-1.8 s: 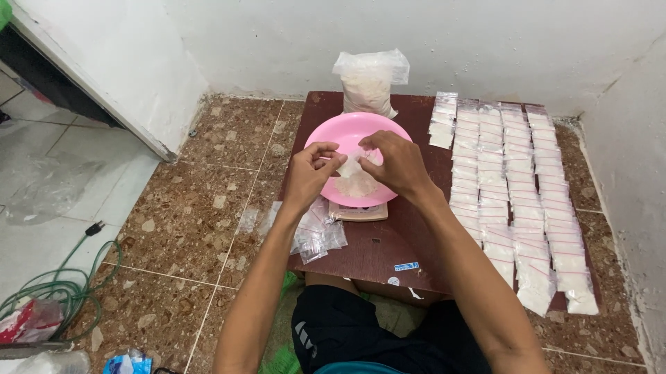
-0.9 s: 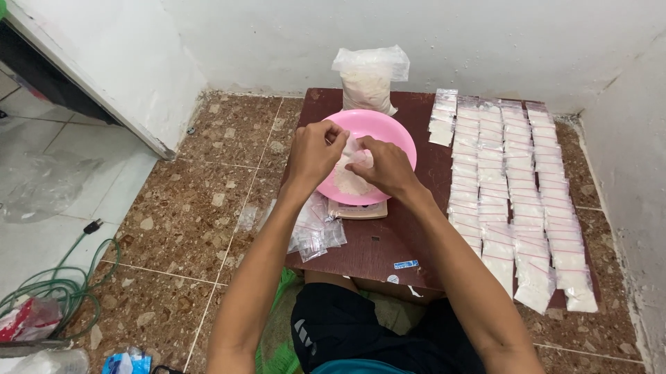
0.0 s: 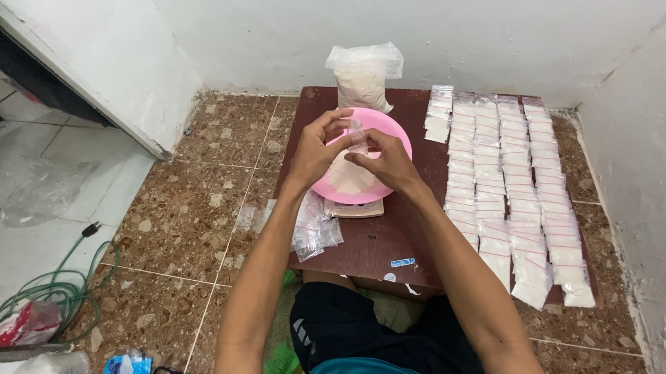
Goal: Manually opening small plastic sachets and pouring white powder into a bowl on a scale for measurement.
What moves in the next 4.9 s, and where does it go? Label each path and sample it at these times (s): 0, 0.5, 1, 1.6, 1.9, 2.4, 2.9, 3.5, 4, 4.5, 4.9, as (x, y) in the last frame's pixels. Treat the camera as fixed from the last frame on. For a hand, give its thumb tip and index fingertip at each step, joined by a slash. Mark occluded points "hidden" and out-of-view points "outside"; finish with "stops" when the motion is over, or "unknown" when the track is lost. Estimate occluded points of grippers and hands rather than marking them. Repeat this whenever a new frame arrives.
left hand: (363, 141)/(355, 110) (352, 126)/(355, 118) (359, 134)/(360, 126) (358, 130)/(357, 121) (360, 130)/(335, 104) (352, 134)/(353, 127) (357, 138)/(359, 132) (356, 138)/(358, 132) (357, 137)/(357, 131) (359, 135)/(353, 122) (362, 129)/(360, 122)
right hand: (345, 156)/(349, 139) (360, 154)/(367, 126) (371, 162)/(369, 121) (364, 154)/(367, 151) (370, 151)/(372, 147) (381, 158)/(382, 117) (381, 156)/(383, 115) (379, 159)/(386, 113) (374, 154)/(372, 129) (372, 157)/(369, 154) (369, 167)/(366, 164)

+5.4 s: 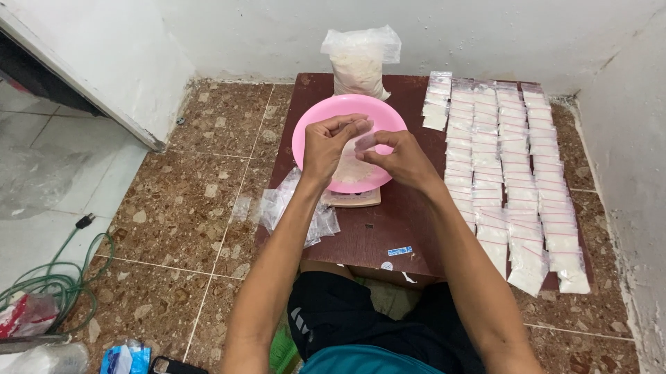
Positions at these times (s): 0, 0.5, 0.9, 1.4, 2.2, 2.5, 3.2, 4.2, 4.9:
small clear zip sachet: (360, 140) (357, 137) (357, 136) (357, 135) (287, 170) (293, 187) hidden hidden hidden
left hand: (369, 122)/(368, 112) (362, 118)/(364, 109) (360, 117)/(362, 107) (362, 117)/(362, 108) (280, 154)/(283, 156) (292, 176)/(290, 178) (309, 199)/(310, 198) (310, 223)/(291, 198) (295, 219)/(275, 195)
right hand: (358, 159)/(356, 152) (364, 150)/(358, 146) (365, 148)/(365, 145) (360, 151)/(361, 147) (387, 143)/(384, 133) (396, 142)/(391, 136) (460, 144)/(457, 135) (470, 141)/(466, 133) (465, 143)/(462, 137)

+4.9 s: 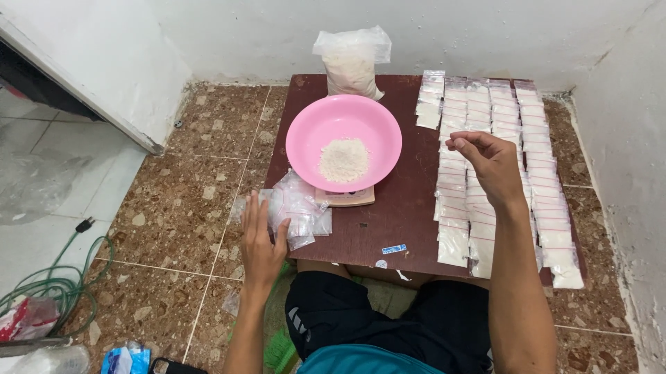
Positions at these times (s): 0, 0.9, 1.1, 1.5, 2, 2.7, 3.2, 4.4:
small clear zip sachet: (428, 117) (428, 117) (428, 117) (428, 117) (428, 117) (428, 117) (426, 114) (430, 98)
left hand: (288, 220)/(268, 196) (313, 204)/(291, 190) (311, 195)/(292, 182) (291, 202)/(280, 181) (380, 237)/(384, 230) (441, 142)/(446, 141) (433, 129)/(426, 111) (430, 122)/(411, 103)
right hand: (454, 142)/(451, 135) (438, 145)/(436, 138) (440, 146)/(436, 139) (441, 146)/(439, 138) (455, 118)/(453, 113) (444, 108)/(440, 102) (440, 103)/(437, 94) (439, 83)/(437, 85)

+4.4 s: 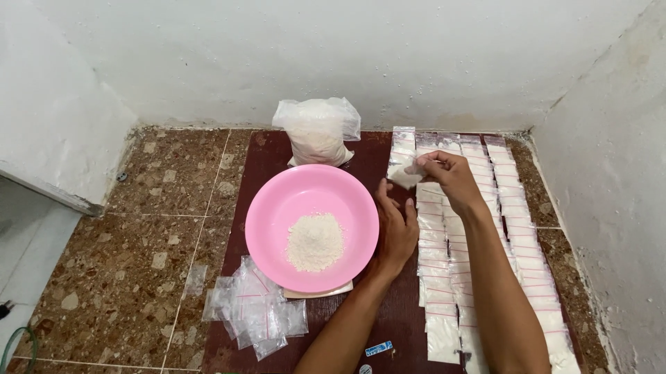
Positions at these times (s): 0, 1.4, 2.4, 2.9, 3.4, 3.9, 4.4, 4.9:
small clear zip sachet: (406, 175) (427, 201) (330, 255) (317, 259) (315, 252) (314, 259) (315, 259) (310, 253)
left hand: (409, 204)/(385, 181) (415, 209)/(417, 225) (310, 279)/(322, 279) (312, 260)/(315, 245) (307, 245)/(312, 243) (296, 247)/(284, 232) (315, 254)/(315, 250) (308, 250)/(317, 241)
right hand: (414, 162)/(413, 161) (432, 187)/(422, 184) (347, 239)/(340, 237) (332, 256)/(330, 245) (330, 247)/(330, 237) (329, 261)/(331, 257) (317, 260)/(322, 252) (320, 251)/(322, 245)

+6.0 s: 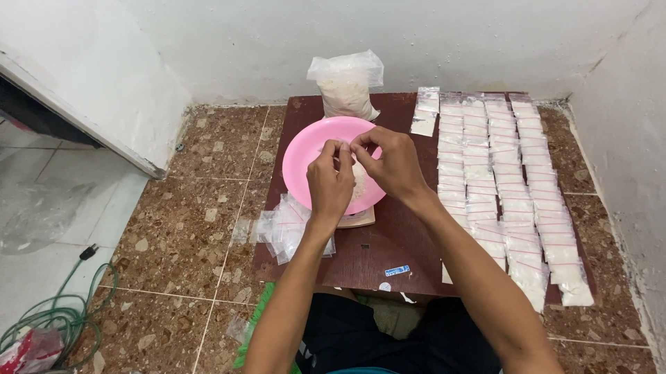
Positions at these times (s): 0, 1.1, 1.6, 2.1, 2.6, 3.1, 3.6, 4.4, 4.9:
small clear zip sachet: (347, 157) (350, 157) (348, 160) (348, 161) (347, 164) (344, 167) (352, 173) (350, 173) (343, 168)
left hand: (345, 146)/(350, 156) (349, 156)/(352, 168) (367, 161)/(332, 128) (365, 160)/(347, 142) (359, 158)/(345, 144) (360, 160)/(346, 146) (367, 169)/(357, 151) (364, 172)/(357, 157) (356, 164)/(344, 150)
right hand: (353, 147)/(351, 147) (359, 142)/(360, 143) (360, 144)/(361, 144) (357, 148)/(359, 146) (358, 155)/(359, 148) (354, 165)/(354, 159) (366, 161)/(356, 166) (362, 166)/(354, 164) (360, 160)/(353, 151)

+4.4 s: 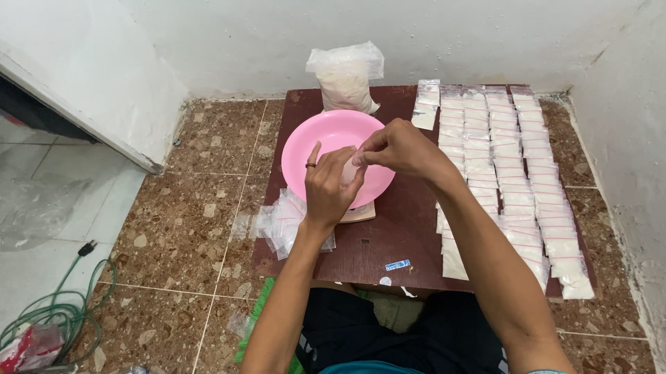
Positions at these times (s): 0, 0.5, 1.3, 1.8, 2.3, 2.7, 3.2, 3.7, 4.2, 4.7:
small clear zip sachet: (350, 168) (342, 163) (340, 161) (330, 153) (340, 152) (344, 146) (341, 141) (343, 132) (344, 134) (341, 141)
left hand: (364, 167)/(357, 152) (356, 159)/(343, 145) (347, 161)/(344, 155) (318, 157)/(317, 140) (330, 145)/(333, 135) (330, 146)/(325, 122) (319, 150)/(314, 119) (309, 150)/(292, 120) (297, 154)/(269, 130) (308, 161)/(305, 131)
right hand: (361, 161)/(353, 158) (359, 154)/(352, 146) (357, 152)/(356, 156) (351, 155)/(348, 150) (350, 161)/(349, 157) (352, 154)/(351, 150) (353, 151)/(351, 147) stops

